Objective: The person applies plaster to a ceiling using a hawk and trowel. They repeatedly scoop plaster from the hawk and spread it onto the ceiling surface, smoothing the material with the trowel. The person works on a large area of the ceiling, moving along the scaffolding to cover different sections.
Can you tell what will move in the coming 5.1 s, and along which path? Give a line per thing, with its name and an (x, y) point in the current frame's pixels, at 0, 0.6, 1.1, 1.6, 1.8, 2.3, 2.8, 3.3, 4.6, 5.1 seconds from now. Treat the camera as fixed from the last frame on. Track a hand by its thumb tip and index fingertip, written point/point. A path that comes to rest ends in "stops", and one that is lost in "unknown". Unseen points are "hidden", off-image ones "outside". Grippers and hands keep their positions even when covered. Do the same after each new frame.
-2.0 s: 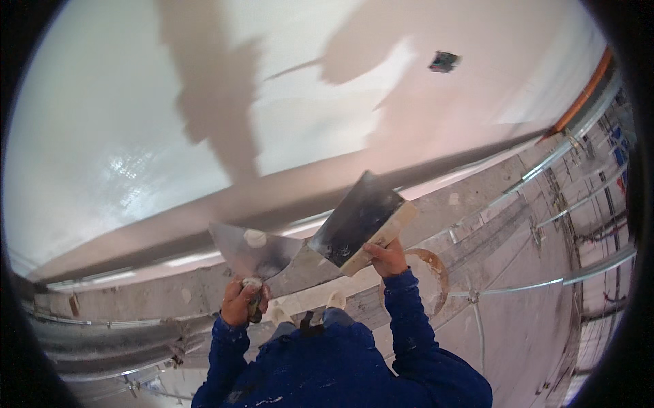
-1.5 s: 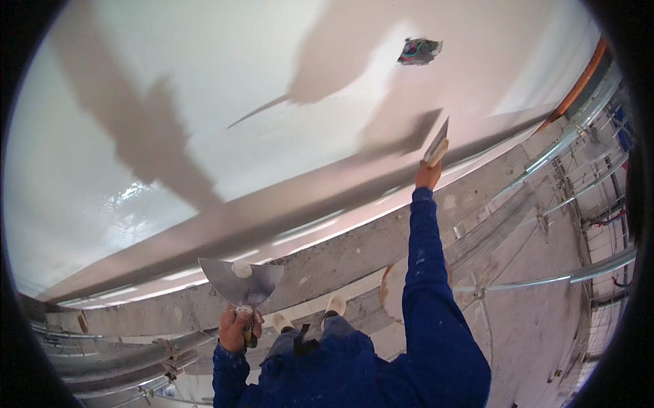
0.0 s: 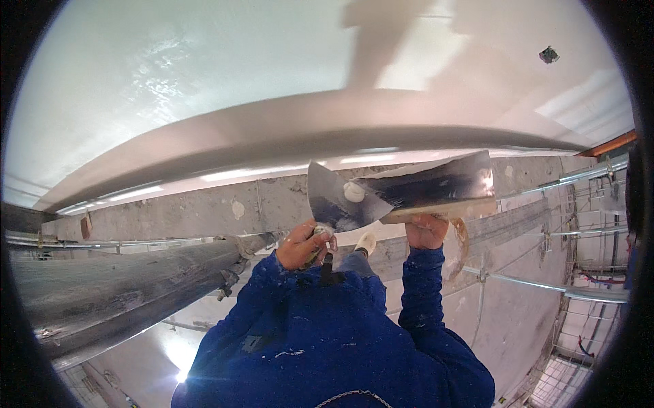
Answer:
wide putty knife with yellow-black handle: (340, 207) (413, 185) (410, 177) (352, 205) (327, 213) (280, 203) (429, 228) (476, 239) (435, 217) (442, 229)
rectangular steel trowel with wooden grip: (431, 191) (423, 208) (465, 178) (508, 65) (493, 52) (350, 30) (486, 246) (474, 262) (432, 252) (456, 252)
left hand: (327, 234)/(332, 235) (396, 201)/(409, 178) (384, 193)/(404, 171) (330, 229)/(344, 204) (318, 233)/(318, 216) (289, 226)/(288, 224) (411, 247)/(402, 260) (465, 233)/(483, 234) (430, 221)/(429, 223) (436, 228)/(434, 232)
right hand: (419, 216)/(430, 195) (443, 222)/(425, 203) (479, 198)/(468, 179) (492, 88)/(504, 74) (472, 72)/(497, 56) (344, 76)/(368, 35) (458, 265)/(476, 238) (479, 275)/(473, 266) (431, 260)/(433, 256) (450, 250)/(456, 247)

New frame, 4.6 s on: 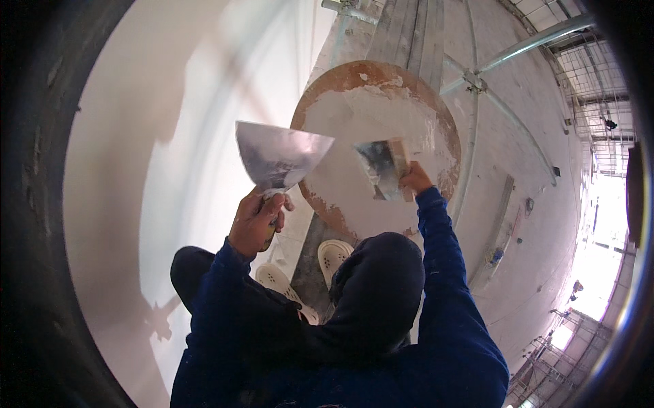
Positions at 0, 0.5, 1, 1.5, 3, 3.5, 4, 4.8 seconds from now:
wide putty knife with yellow-black handle: (278, 163) (329, 169) (298, 183) (207, 191) (243, 194) (222, 200) (251, 179) (248, 165)
rectangular steel trowel with wooden grip: (384, 168) (447, 181) (389, 182) (345, 103) (380, 149) (362, 127) (394, 143) (433, 122)
left hand: (280, 197)/(287, 197) (311, 196)/(323, 203) (271, 213)/(294, 219) (191, 233)/(219, 212) (230, 235)/(250, 232) (211, 239)/(233, 230) (238, 220)/(259, 205) (258, 229)/(275, 210)
right hand: (401, 182)/(394, 169) (421, 192)/(432, 164) (390, 193)/(378, 172) (346, 116)/(348, 101) (390, 163)/(376, 144) (365, 139)/(359, 118) (406, 163)/(404, 142) (442, 158)/(448, 130)

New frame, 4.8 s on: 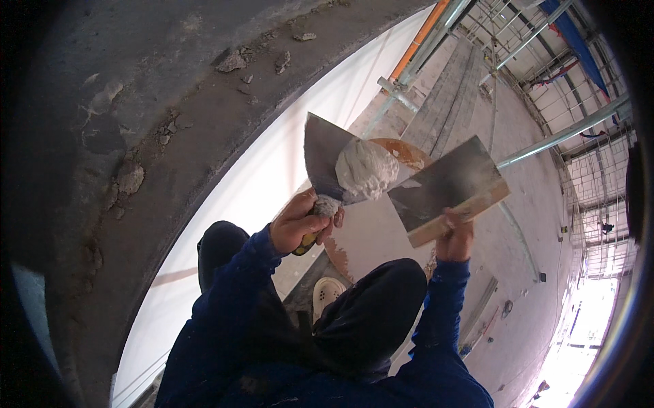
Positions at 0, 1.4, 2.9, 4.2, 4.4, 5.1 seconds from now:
rectangular steel trowel with wooden grip: (448, 191) hidden hidden outside outside hidden

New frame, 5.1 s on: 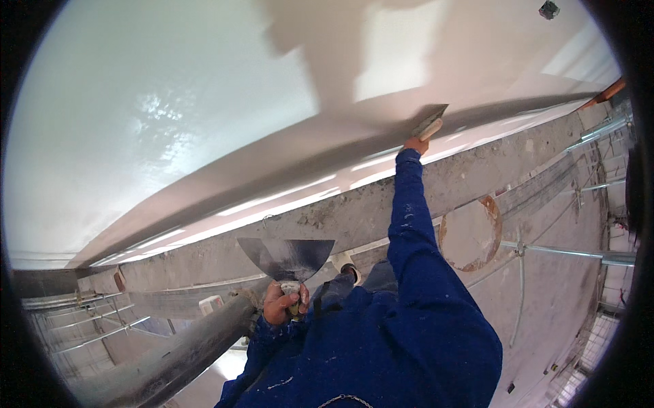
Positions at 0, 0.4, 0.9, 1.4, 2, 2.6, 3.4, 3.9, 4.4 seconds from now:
wide putty knife with yellow-black handle: (287, 264) (284, 281) (297, 272) (331, 259) (323, 268) (354, 248) (361, 243) (322, 261) (309, 288)
rectangular steel trowel with wooden grip: (430, 122) (360, 136) (391, 163) (422, 227) (409, 226) (519, 133) (484, 106) (451, 115) (401, 124)
left hand: (294, 296)/(301, 298) (291, 314)/(297, 314) (297, 306)/(307, 310) (317, 284)/(330, 295) (303, 299)/(327, 285) (345, 277)/(358, 262) (349, 269)/(365, 257) (305, 288)/(325, 272) (287, 312)/(307, 304)
right hand: (418, 137)/(427, 130) (342, 157)/(363, 143) (371, 182)/(376, 175) (409, 260)/(422, 231) (411, 257)/(412, 233) (504, 141)/(506, 137) (472, 121)/(486, 108) (437, 130)/(452, 116) (385, 142)/(405, 127)

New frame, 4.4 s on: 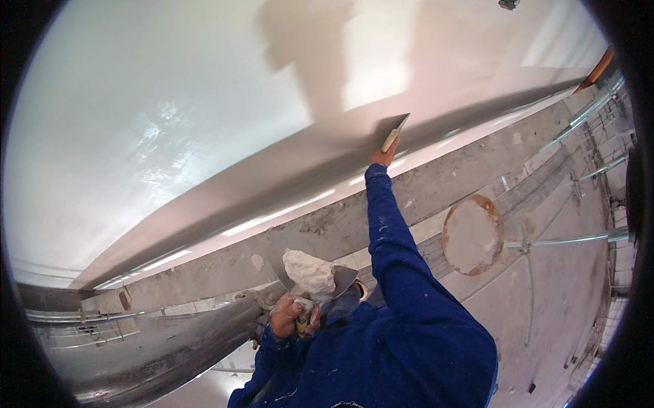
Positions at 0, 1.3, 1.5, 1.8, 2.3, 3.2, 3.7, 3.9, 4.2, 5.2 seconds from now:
wide putty knife with yellow-black handle: (315, 283) (331, 256) (347, 254) (354, 234) (376, 225) (320, 267) (301, 279) (304, 277) (316, 272) (436, 206)
rectangular steel trowel with wooden grip: (393, 134) (443, 234) (438, 250) (470, 167) (489, 104) (403, 136) (352, 154) (358, 166) (416, 185) (483, 188)
left hand: (294, 306)/(313, 300) (315, 289)/(337, 292) (330, 286)/(348, 292) (344, 262)/(361, 257) (382, 251)/(385, 233) (310, 293)/(324, 274) (287, 305)/(309, 288) (289, 307)/(312, 290) (301, 300)/(324, 290) (445, 238)/(441, 230)
right hand: (380, 152)/(397, 136) (421, 263)/(427, 228) (409, 263)/(396, 244) (465, 198)/(467, 187) (481, 118)/(489, 111) (389, 148)/(404, 139) (335, 174)/(350, 161) (346, 183)/(355, 174) (412, 219)/(412, 213) (494, 207)/(488, 195)

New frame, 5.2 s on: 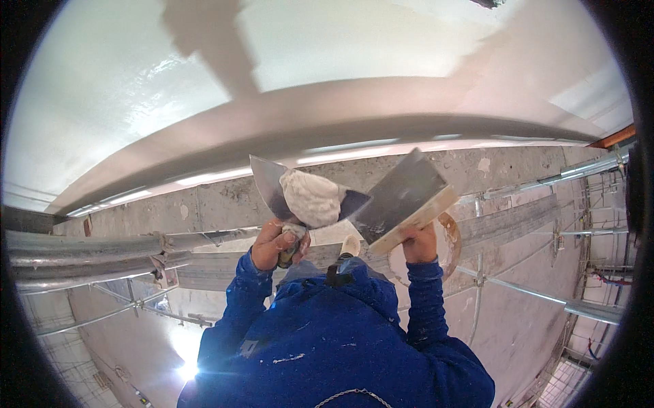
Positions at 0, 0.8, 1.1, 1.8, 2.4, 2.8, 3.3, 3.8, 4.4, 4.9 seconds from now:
wide putty knife with yellow-black handle: (301, 202) (374, 172) (357, 171) (317, 178) (396, 184) (366, 160) (349, 164) (347, 174) (328, 179) (314, 168)
rectangular steel trowel with wooden grip: (402, 202) (397, 210) (408, 193) (456, 145) (435, 212) (461, 189) (433, 183) (385, 176) (392, 203) (431, 185)
left hand: (292, 236)/(308, 229) (352, 187)/(366, 160) (331, 184)/(350, 164) (318, 207)/(322, 217) (372, 214)/(382, 225) (354, 196)/(365, 191) (359, 200)/(362, 198) (363, 208)/(365, 199) (338, 224)/(344, 206) (314, 214)/(317, 200)
right hand: (407, 226)/(407, 212) (424, 214)/(401, 196) (433, 204)/(414, 184) (465, 162)/(470, 155) (417, 226)/(416, 200) (470, 215)/(477, 193) (457, 213)/(447, 187) (419, 201)/(394, 172) (414, 202)/(394, 184) (442, 191)/(431, 163)

